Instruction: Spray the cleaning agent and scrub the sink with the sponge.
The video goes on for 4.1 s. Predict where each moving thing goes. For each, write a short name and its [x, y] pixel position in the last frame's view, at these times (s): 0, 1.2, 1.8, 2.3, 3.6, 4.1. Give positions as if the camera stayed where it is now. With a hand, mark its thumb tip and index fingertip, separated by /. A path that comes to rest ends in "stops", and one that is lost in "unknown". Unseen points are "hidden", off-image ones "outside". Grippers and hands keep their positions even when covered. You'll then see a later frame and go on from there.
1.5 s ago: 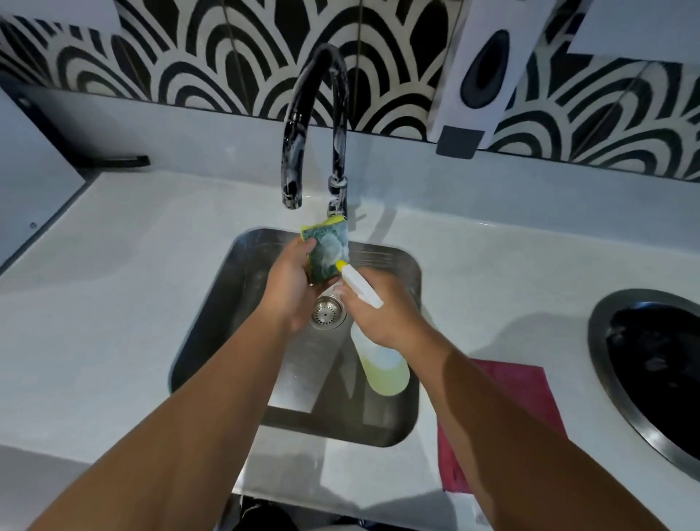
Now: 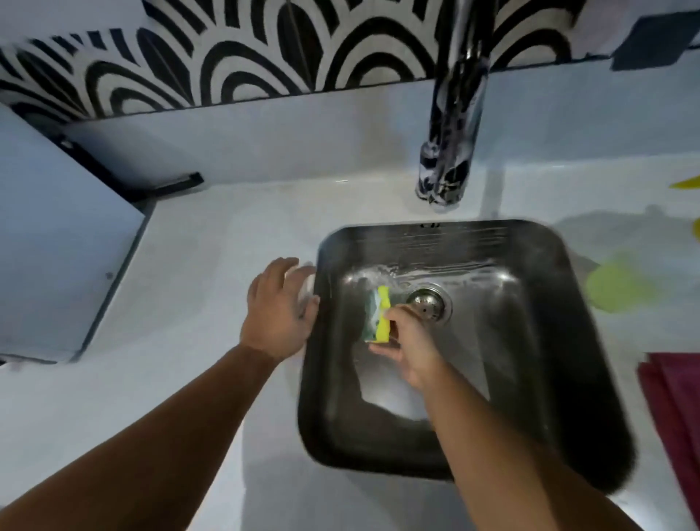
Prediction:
yellow and green sponge: [377, 314] [336, 364] [312, 395] [343, 286] [332, 335] [364, 447]
right hand: [383, 317]/[384, 315] [342, 373]/[330, 356] [301, 406]/[307, 392] [343, 293]/[344, 285] [336, 346]/[331, 339] [367, 443]/[354, 438]

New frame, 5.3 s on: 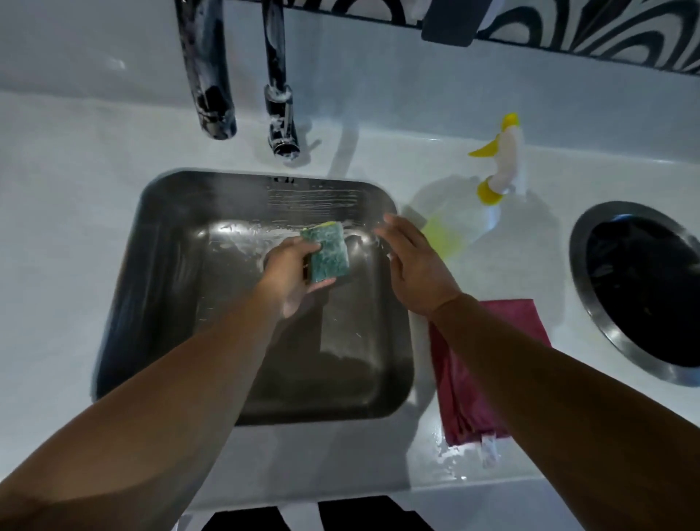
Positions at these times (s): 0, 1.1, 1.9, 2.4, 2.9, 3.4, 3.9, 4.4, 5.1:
yellow and green sponge: [326, 252] [382, 392] [376, 279] [373, 221] [383, 392] [376, 236] [369, 396] [391, 248] [344, 351]
left hand: [317, 249]/[317, 241] [361, 384]/[382, 377] unknown
right hand: [395, 252]/[380, 229] [404, 247]/[394, 222] [402, 245]/[393, 223] [402, 246]/[392, 225] [402, 245]/[392, 224] [402, 245]/[392, 223] [400, 243]/[391, 222] [401, 243]/[392, 221] [440, 255]/[451, 254]

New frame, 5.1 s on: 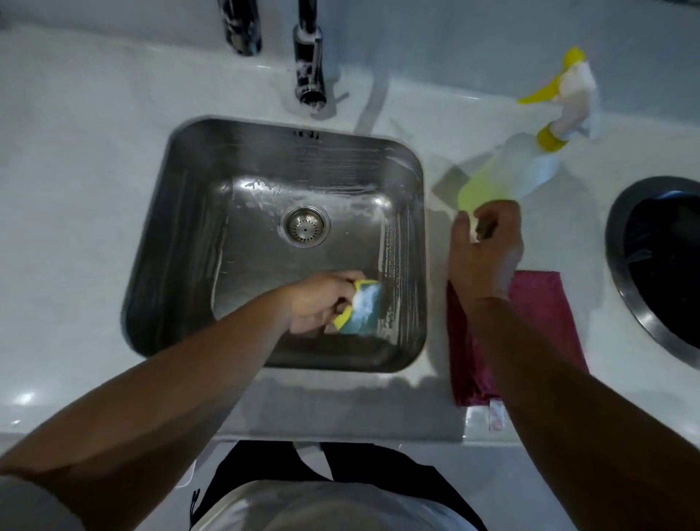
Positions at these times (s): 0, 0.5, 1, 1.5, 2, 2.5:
yellow and green sponge: [359, 308] [322, 195] [279, 130] [287, 123] [332, 112] [376, 125]
spray bottle with yellow trigger: [527, 157] [483, 166] [326, 252] [344, 267] [389, 257] [495, 194]
left hand: [356, 305]/[373, 293] [294, 171]/[322, 176] [262, 95]/[303, 118] [266, 91]/[299, 106] [314, 78]/[344, 95] [380, 117]/[381, 114]
right hand: [465, 215]/[477, 214] [470, 144]/[491, 101] [305, 210]/[288, 127] [317, 220]/[289, 162] [364, 207]/[349, 172] [502, 133]/[550, 109]

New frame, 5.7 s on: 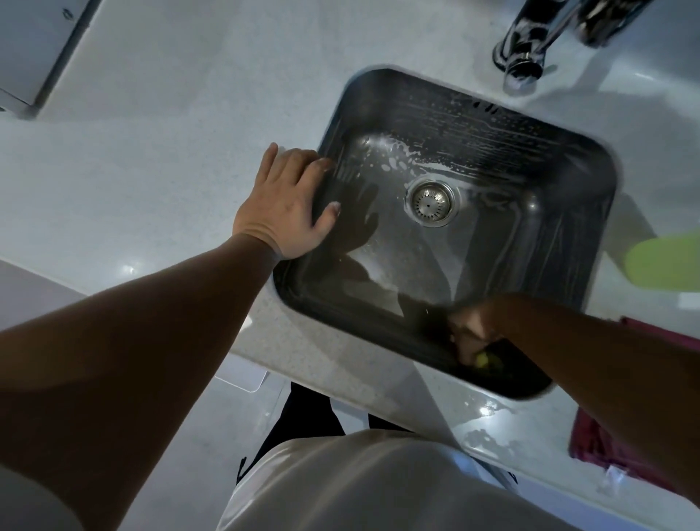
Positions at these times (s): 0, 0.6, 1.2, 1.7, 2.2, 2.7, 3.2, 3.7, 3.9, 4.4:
yellow and green sponge: [482, 358] [423, 344] [298, 292] [502, 383] [387, 335] [458, 367] [423, 232] [355, 157] [328, 256] [388, 178]
left hand: [336, 202]/[321, 163] [336, 204]/[325, 162] [333, 206]/[324, 165] [335, 205]/[326, 165] [334, 205]/[325, 169] [332, 207]/[321, 169] [330, 200]/[322, 170] [318, 198]/[323, 167] stops
right hand: [458, 360]/[458, 348] [418, 346]/[407, 350] [298, 288]/[294, 284] [499, 387]/[485, 386] [372, 325]/[372, 322] [481, 376]/[464, 376] [421, 237]/[423, 233] [363, 168]/[362, 164] [332, 256]/[332, 253] [397, 176]/[396, 174]

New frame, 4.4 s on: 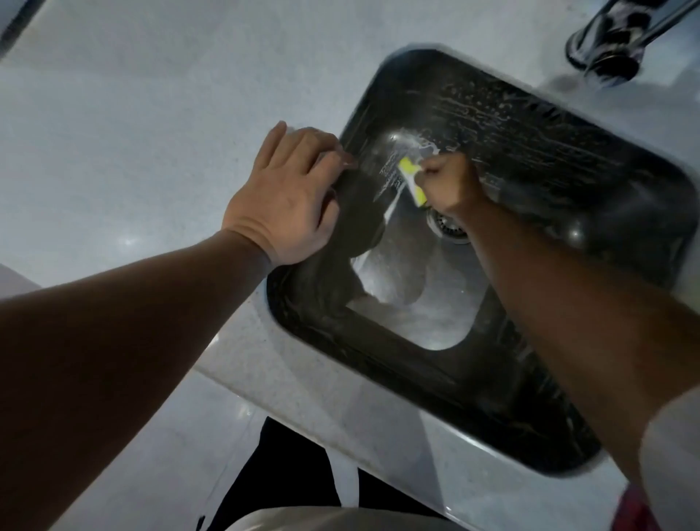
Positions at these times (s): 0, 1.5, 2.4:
yellow and green sponge: [412, 182] [381, 337] [431, 337]
left hand: [332, 201]/[340, 161] [335, 199]/[338, 161] [331, 204]/[340, 186]
right hand: [423, 180]/[422, 178] [396, 335]/[395, 345] [441, 338]/[434, 336]

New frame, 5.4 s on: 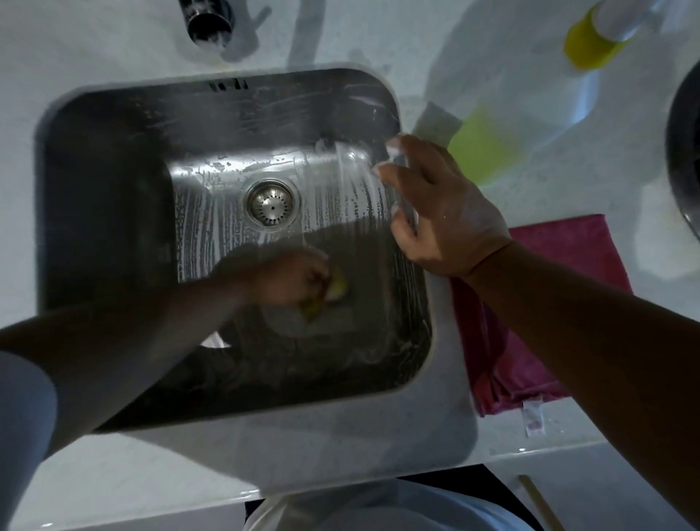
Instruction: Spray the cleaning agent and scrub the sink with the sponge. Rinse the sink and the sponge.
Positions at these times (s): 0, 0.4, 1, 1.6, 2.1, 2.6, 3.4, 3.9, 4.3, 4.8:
yellow and green sponge: [324, 292] [316, 241] [296, 341] [205, 231] [140, 181] [126, 140] [143, 151] [145, 198] [112, 184] [143, 166]
left hand: [323, 279]/[325, 278] [305, 240]/[316, 238] [298, 328]/[302, 323] [179, 230]/[221, 199] [37, 116]/[147, 146] [101, 128]/[151, 128] [122, 139]/[100, 151] outside/[25, 169] [74, 75]/[116, 71] [99, 70]/[163, 127]
right hand: [395, 209]/[384, 169] [399, 206]/[385, 157] [406, 208]/[388, 174] [358, 201]/[339, 170] outside [160, 24]/outside [160, 74]/[77, 96] [135, 152]/[114, 138] unknown

